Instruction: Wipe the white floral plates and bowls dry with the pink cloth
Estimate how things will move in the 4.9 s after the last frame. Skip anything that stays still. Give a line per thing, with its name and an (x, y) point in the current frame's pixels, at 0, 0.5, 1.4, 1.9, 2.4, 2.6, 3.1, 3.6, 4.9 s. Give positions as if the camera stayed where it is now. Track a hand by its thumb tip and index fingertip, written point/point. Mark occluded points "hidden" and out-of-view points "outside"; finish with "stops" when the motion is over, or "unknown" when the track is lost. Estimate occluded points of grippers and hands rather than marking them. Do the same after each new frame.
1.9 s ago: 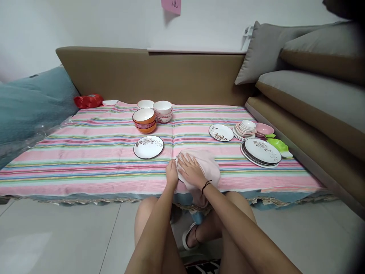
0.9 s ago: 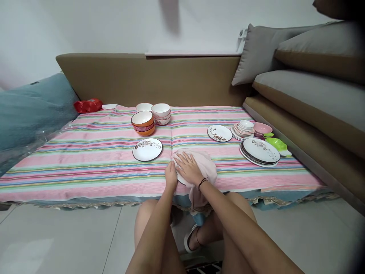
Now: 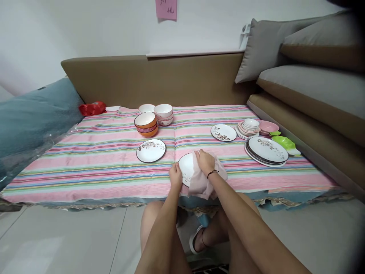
white floral plate with dark rim: (193, 170) (195, 170) (215, 245) (209, 264) (211, 249) (225, 247) (215, 226) (222, 228) (230, 219)
pink cloth: (204, 176) (210, 184) (239, 232) (217, 266) (227, 273) (233, 243) (222, 236) (230, 235) (238, 228)
left hand: (178, 163)/(181, 169) (180, 161)/(181, 168) (190, 236)/(195, 215) (179, 247)/(205, 248) (182, 234)/(202, 222) (193, 223)/(210, 213) (194, 212)/(202, 200) (198, 212)/(203, 201) (204, 206)/(214, 196)
right hand: (197, 152)/(200, 155) (209, 166)/(209, 168) (210, 259)/(195, 227) outside (212, 249)/(202, 224) (206, 250)/(196, 224) (204, 231)/(195, 211) (208, 232)/(199, 210) (213, 216)/(208, 195)

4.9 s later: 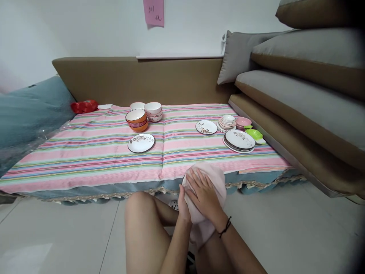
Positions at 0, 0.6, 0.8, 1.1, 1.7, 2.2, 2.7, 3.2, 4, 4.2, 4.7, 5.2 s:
white floral plate with dark rim: (203, 193) (202, 194) (203, 192) (203, 192) (203, 191) (204, 192) (204, 195) (205, 193) (205, 196) (205, 195) (199, 196) (187, 192)
pink cloth: (206, 196) (205, 195) (209, 202) (207, 197) (205, 198) (206, 196) (205, 203) (208, 203) (204, 199) (205, 198) (199, 203) (193, 199)
left hand: (183, 184)/(192, 178) (182, 185)/(191, 177) (180, 183)/(197, 178) (183, 184)/(196, 177) (186, 183)/(195, 177) (186, 184)/(191, 178) (186, 184)/(192, 182) (186, 181)/(194, 179) (191, 185)/(194, 184) (187, 181)/(193, 178) (180, 177)/(187, 174) (165, 174)/(176, 172)
right hand: (188, 190)/(185, 174) (187, 192)/(183, 177) (196, 187)/(196, 172) (189, 197)/(186, 181) (190, 184)/(191, 169) (189, 198)/(181, 184) (198, 171)/(203, 174) (212, 173)/(214, 179) (199, 186)/(195, 175) (193, 193)/(190, 177) (201, 163)/(209, 172) (203, 169)/(202, 175)

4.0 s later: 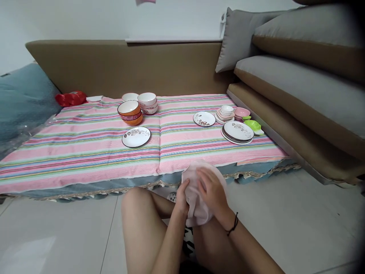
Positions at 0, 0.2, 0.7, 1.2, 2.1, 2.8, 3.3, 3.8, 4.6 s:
white floral plate with dark rim: (204, 189) (204, 188) (197, 191) (185, 187) (184, 182) (169, 139) (170, 145) (162, 135) (166, 139)
pink cloth: (203, 192) (203, 191) (198, 198) (192, 194) (183, 189) (173, 149) (170, 146) (168, 141) (169, 140)
left hand: (189, 179)/(192, 177) (185, 175)/(191, 171) (177, 172)/(185, 169) (162, 170)/(174, 166) (167, 163)/(168, 162) (151, 125)/(157, 125) (164, 127)/(169, 129) (146, 129)/(150, 127) (153, 129)/(158, 129)
right hand: (198, 179)/(193, 169) (191, 186)/(188, 171) (200, 157)/(208, 165) (202, 163)/(200, 169) (181, 166)/(179, 151) (182, 131)/(186, 139) (167, 126)/(178, 130) (171, 125)/(176, 131) (171, 126)/(178, 131)

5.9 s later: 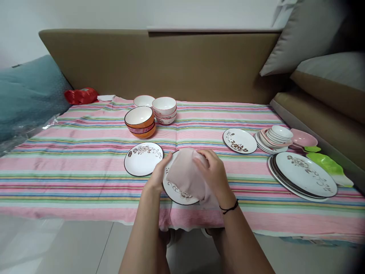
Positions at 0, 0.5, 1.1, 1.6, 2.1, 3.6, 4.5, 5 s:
white floral plate with dark rim: (187, 177) (187, 175) (190, 184) (188, 174) (179, 168) (195, 159) (185, 146) (189, 156)
pink cloth: (190, 175) (197, 178) (198, 180) (199, 175) (193, 174) (209, 164) (192, 158) (204, 163)
left hand: (174, 154)/(184, 158) (170, 153)/(181, 154) (179, 156)/(187, 159) (173, 153)/(183, 153) (160, 151)/(169, 150) (166, 146)/(179, 152) (182, 156)/(173, 147) (179, 155)/(180, 154)
right hand: (197, 158)/(198, 151) (199, 156)/(207, 165) (199, 159)/(209, 167) (200, 157)/(203, 160) (195, 157)/(202, 166) (214, 148)/(214, 155) (198, 152)/(201, 151) (207, 150)/(207, 152)

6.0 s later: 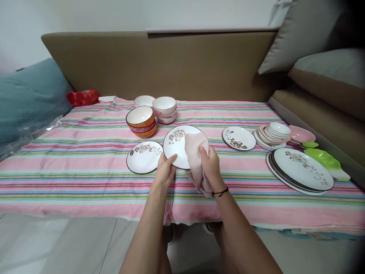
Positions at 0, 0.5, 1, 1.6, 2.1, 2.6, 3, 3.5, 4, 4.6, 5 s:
white floral plate with dark rim: (186, 148) (184, 144) (187, 168) (189, 194) (180, 145) (189, 160) (186, 164) (175, 153) (188, 162) (175, 151) (178, 147)
pink cloth: (198, 158) (194, 158) (202, 160) (193, 170) (191, 160) (205, 159) (201, 158) (185, 162) (204, 160) (188, 162) (191, 159)
left hand: (180, 154)/(173, 145) (183, 154)/(177, 144) (175, 167)/(177, 161) (186, 173)/(188, 171) (171, 148)/(171, 144) (166, 145)/(173, 151) (170, 148)/(166, 159) (156, 150)/(161, 153) (171, 148)/(172, 156) (155, 150)/(159, 147) (158, 146)/(162, 144)
right hand: (202, 147)/(203, 153) (195, 149)/(197, 151) (201, 151)/(205, 158) (184, 164)/(190, 170) (189, 152)/(192, 149) (204, 150)/(207, 157) (200, 151)/(201, 153) (181, 159)/(184, 156) (201, 149)/(203, 151) (182, 158)/(184, 156) (184, 155)/(187, 157)

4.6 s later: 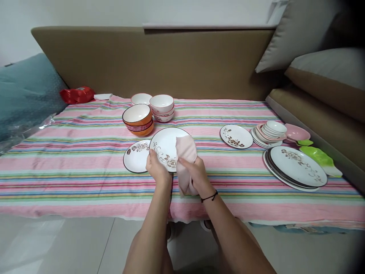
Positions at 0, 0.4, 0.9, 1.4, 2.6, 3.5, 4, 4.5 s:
white floral plate with dark rim: (172, 150) (176, 146) (182, 161) (187, 163) (187, 163) (189, 165) stops
pink cloth: (186, 161) (188, 158) (199, 161) (189, 154) (191, 159) (194, 168) (193, 164) (192, 168)
left hand: (152, 149)/(156, 146) (155, 145)/(160, 143) (167, 146)/(169, 153) (172, 146)/(172, 155) (171, 148)/(171, 159) (176, 148)/(175, 162) (173, 146)/(188, 143) (168, 147)/(190, 146)
right hand: (180, 157)/(181, 155) (182, 154)/(184, 155) (195, 148)/(198, 151) (186, 155)/(181, 142) (178, 162)/(172, 147) (181, 168)/(175, 150) (183, 157)/(183, 140) (185, 163)/(186, 148)

